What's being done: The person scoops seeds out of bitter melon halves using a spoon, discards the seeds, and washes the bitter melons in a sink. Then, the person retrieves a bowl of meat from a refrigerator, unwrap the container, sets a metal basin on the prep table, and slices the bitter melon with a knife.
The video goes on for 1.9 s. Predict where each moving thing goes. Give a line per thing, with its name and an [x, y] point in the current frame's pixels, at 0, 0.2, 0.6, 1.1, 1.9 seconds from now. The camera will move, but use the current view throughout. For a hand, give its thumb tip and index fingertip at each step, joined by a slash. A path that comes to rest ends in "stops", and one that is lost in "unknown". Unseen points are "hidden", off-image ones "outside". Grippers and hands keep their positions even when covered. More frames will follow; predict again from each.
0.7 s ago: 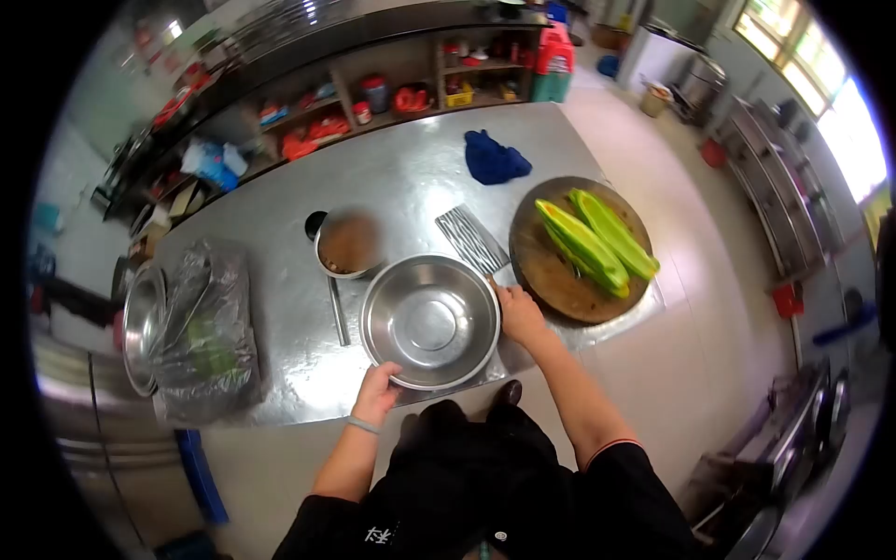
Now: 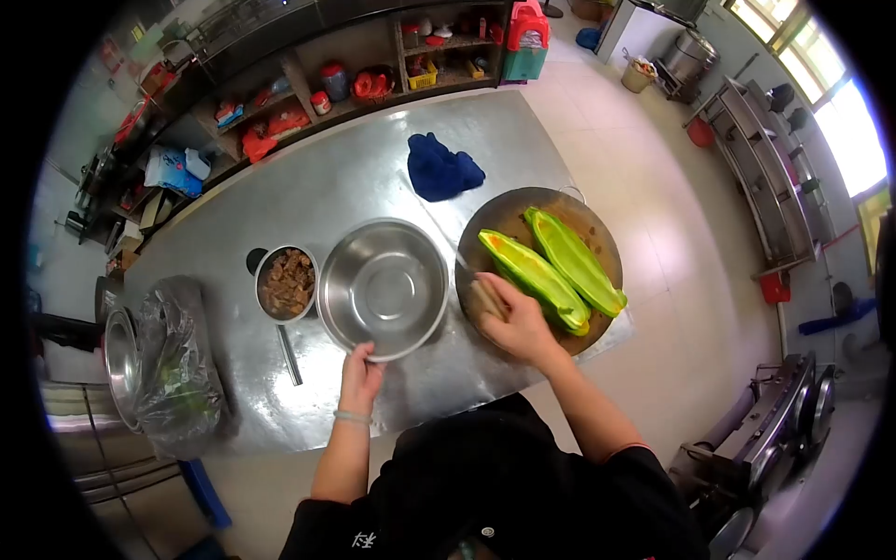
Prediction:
empty stainless steel basin: [382, 288] [378, 246] [383, 232] stops
cleaver with wooden handle: [454, 252] [580, 215] [642, 221] [604, 222] [581, 230]
small metal spoon: hidden hidden [513, 271] [517, 279] [489, 133]
left hand: [369, 344]/[370, 336] [364, 291]/[373, 288] [516, 323]/[504, 311] [520, 315]/[509, 318] [474, 133]/[474, 142]
right hand: [486, 316]/[483, 276] [584, 311]/[589, 276] [653, 277]/[651, 256] [637, 271]/[626, 252] [615, 277]/[611, 252]

